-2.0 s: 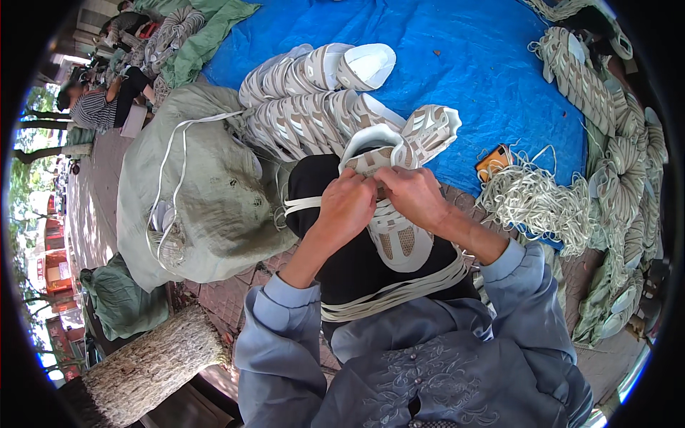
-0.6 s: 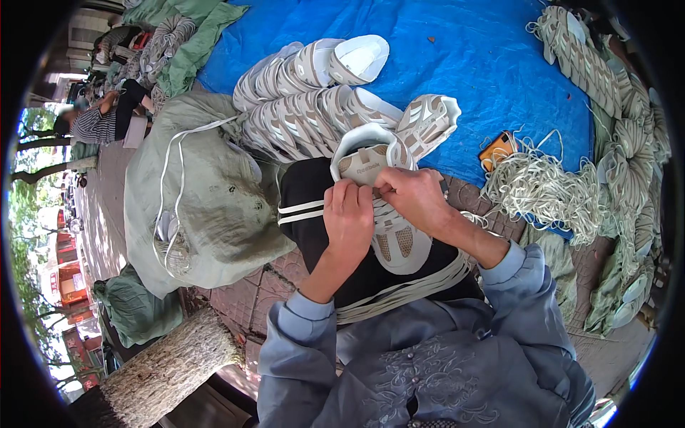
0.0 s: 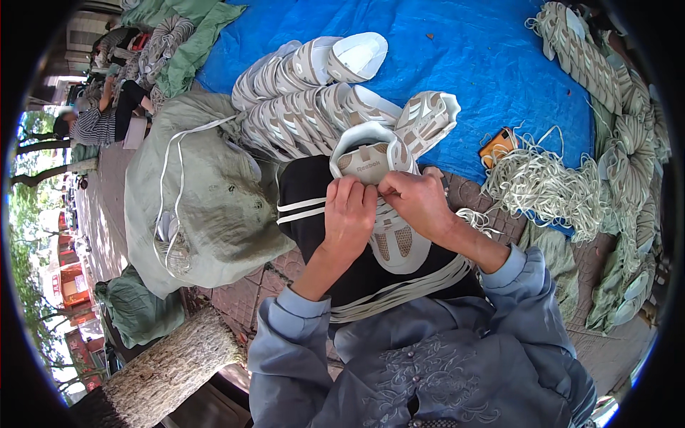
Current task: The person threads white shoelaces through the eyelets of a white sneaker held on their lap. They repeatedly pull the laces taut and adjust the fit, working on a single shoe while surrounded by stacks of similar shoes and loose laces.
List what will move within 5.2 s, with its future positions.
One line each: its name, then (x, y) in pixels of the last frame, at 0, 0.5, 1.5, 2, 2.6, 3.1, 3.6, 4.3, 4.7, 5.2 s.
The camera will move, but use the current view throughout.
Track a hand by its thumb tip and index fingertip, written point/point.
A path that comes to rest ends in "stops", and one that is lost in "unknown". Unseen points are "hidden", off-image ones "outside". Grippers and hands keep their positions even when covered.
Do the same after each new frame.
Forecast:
white flat shoelace: (381, 203) (388, 205) (385, 203) (388, 198) (389, 199) (384, 205) (386, 195) (390, 202) (392, 199) (395, 186)
left hand: (369, 202)/(371, 192) (379, 201)/(380, 181) (380, 213)/(380, 194) (384, 218)/(381, 197) (385, 219)/(384, 200) (386, 216)/(384, 195) (392, 220)/(396, 201) (373, 194)/(370, 186) (369, 192)/(366, 181) (364, 192)/(365, 183)
right hand: (388, 194)/(391, 191) (396, 205)/(392, 198) (386, 189)/(375, 177) (394, 179)/(388, 170) (394, 177)/(386, 171) (376, 188)/(373, 178) (392, 159)/(386, 154) (384, 175)/(383, 167) (380, 171)/(373, 163) (409, 146)/(396, 149)

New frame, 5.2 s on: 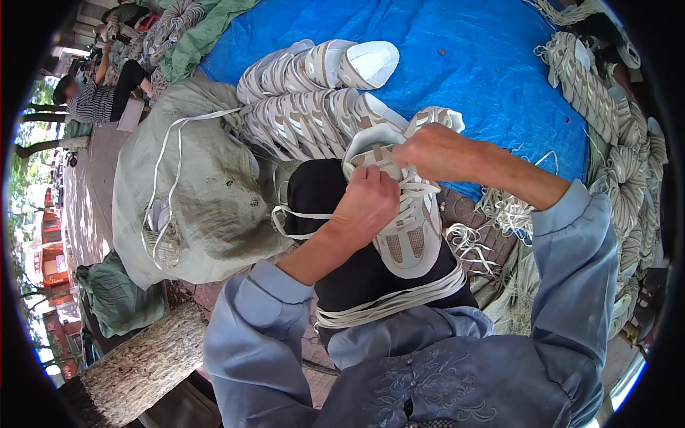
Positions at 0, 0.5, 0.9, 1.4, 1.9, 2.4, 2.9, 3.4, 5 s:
white flat shoelace: (405, 197) (394, 192) (385, 200) (391, 194) (393, 196) (394, 198) (381, 206) (378, 204) (390, 200)
left hand: (373, 201)/(376, 192) (111, 227)/(111, 227) (118, 245)/(119, 245) (290, 208)/(293, 194) (370, 199)/(366, 193) (369, 193)/(364, 191) (364, 185)/(362, 184) (359, 196)/(357, 183) (367, 200)/(365, 198)
right hand: (422, 159)/(409, 161) (555, 108)/(545, 95) (623, 103)/(618, 92) (625, 132)/(623, 130) (643, 129)/(642, 128) (563, 141)/(559, 139) (384, 202)/(384, 199) (376, 199)/(378, 197) unknown

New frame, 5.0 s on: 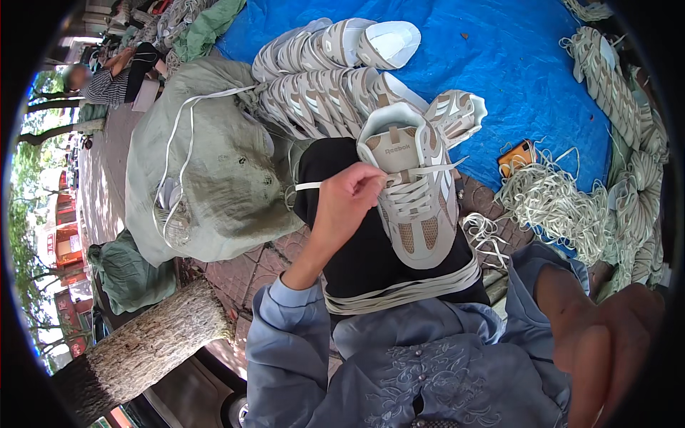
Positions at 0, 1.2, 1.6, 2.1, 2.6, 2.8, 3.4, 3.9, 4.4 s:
white flat shoelace: (406, 184) (395, 193) (395, 192) (407, 188) (402, 192) (405, 192) (417, 177) (412, 176) (410, 180)
left hand: (381, 182)/(380, 180) (375, 185)/(373, 186) (375, 182)/(385, 175) (389, 188)/(397, 179) (379, 188)/(394, 161) (381, 188)/(395, 158) (397, 173)/(407, 151) (386, 176)/(395, 156) (379, 177)/(376, 175)

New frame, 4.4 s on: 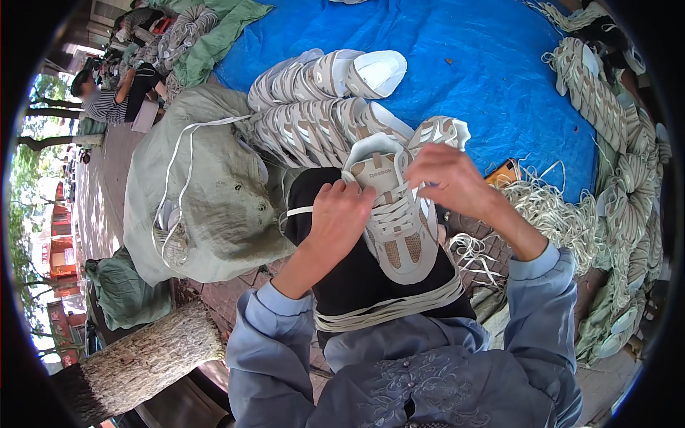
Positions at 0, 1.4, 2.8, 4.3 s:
white flat shoelace: (392, 204) (388, 205) (384, 202) (379, 216)
left hand: (363, 203)/(360, 201) (280, 202)/(281, 200) (137, 229)/(140, 223) (364, 217)/(364, 205)
right hand: (425, 183)/(422, 183) (429, 187)/(428, 185) (568, 90)/(557, 79) (373, 206)/(366, 190)

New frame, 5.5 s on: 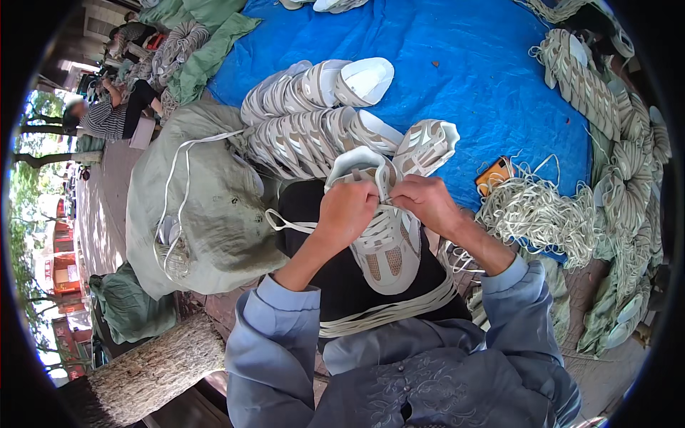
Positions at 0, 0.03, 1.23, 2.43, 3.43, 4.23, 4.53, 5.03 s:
white flat shoelace: (378, 218) (378, 218) (378, 220) (366, 204) (371, 203) (379, 206) (371, 207) (362, 206)
left hand: (370, 198)/(373, 196) (371, 199)/(374, 196) (382, 202)/(380, 202) (201, 200)/(201, 193) (206, 201)/(208, 192) (171, 245)/(171, 239) (174, 238)/(173, 232) (151, 204)/(141, 195)
right hand: (398, 200)/(398, 196) (398, 201)/(399, 198) (400, 202)/(398, 194) (467, 58)/(464, 63) (440, 183)/(435, 177) (420, 172)/(418, 170) (546, 69)/(539, 66) (535, 79)/(531, 66)

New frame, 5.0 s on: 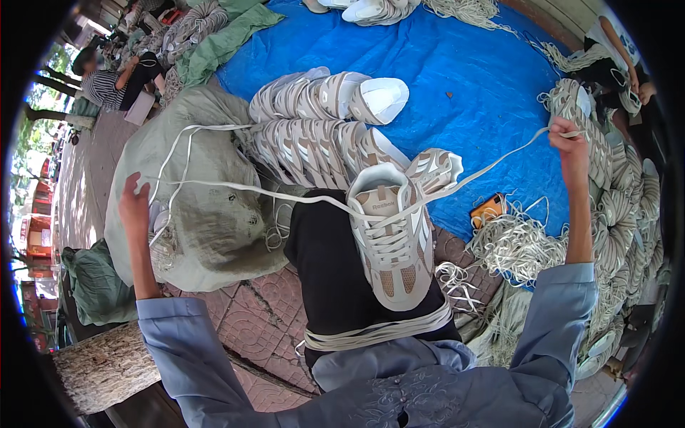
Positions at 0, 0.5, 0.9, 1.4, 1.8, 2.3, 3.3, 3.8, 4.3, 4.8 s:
left hand: (145, 185)/(136, 173) (352, 222)/(362, 206) (359, 226)/(371, 211) (359, 228)/(369, 214) (362, 225)/(371, 214) (363, 220)/(368, 215) (258, 212)/(259, 209) (225, 189)/(232, 175) (148, 219)/(149, 213) (330, 205)/(330, 201)
right hand: (551, 131)/(549, 118) (409, 232)/(411, 226) (414, 221)/(413, 223) (411, 234)/(410, 227) (414, 235)/(405, 229) (415, 236)/(412, 218) (530, 156)/(527, 150) (600, 117)/(593, 109) (572, 133)/(569, 130) (388, 225)/(389, 218)

